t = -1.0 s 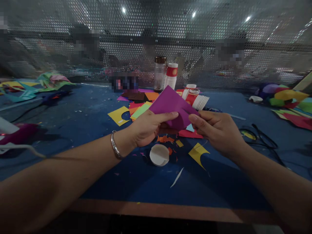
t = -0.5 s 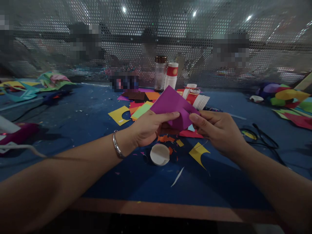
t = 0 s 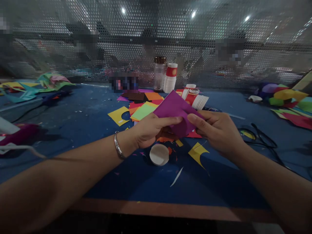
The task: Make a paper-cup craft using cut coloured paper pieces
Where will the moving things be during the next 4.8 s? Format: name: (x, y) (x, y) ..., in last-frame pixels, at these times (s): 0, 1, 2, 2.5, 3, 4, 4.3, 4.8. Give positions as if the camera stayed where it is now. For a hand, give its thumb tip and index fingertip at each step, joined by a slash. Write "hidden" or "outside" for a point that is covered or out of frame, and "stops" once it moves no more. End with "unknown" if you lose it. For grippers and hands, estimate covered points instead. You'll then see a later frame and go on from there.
purple paper sheet: (176, 112) (181, 118) (183, 123) (188, 137) (189, 143) (151, 120) (161, 119) (161, 119)
narrow purple paper strip: hidden hidden hidden hidden hidden (110, 111) (131, 139) (137, 146)
small scissors: hidden (188, 114) (187, 116) (186, 117) (183, 115) (182, 123) stops
left hand: (185, 119)/(184, 119) (182, 113)/(173, 114) (181, 112)/(176, 117) (188, 121)/(181, 128) (192, 126)/(179, 127) (152, 111)/(150, 115) (146, 106)/(147, 99) (131, 144)/(135, 139)
right hand: (186, 116)/(197, 131) (187, 116)/(193, 131) (186, 118)/(193, 133) (181, 122)/(191, 135) (181, 120)/(188, 133) (176, 124)/(195, 135) stops

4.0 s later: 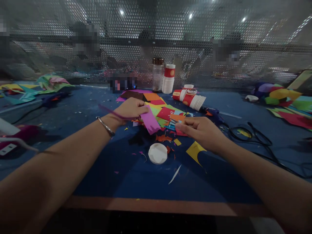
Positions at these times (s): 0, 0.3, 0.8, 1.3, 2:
purple paper sheet: (150, 120) (160, 119) (160, 119) (160, 119) hidden
narrow purple paper strip: (110, 111) (131, 139) (136, 145) (148, 126) (170, 130)
small scissors: (179, 122) (181, 122) (181, 121) (181, 118) (191, 117)
left hand: (151, 112)/(149, 115) (145, 107)/(146, 99) (130, 144)/(135, 139) (151, 128)/(151, 123) (179, 128)/(174, 128)
right hand: (173, 123)/(192, 134) (174, 126)/(191, 134) (174, 125)/(190, 133) (175, 121)/(188, 131) (177, 119)/(185, 124)

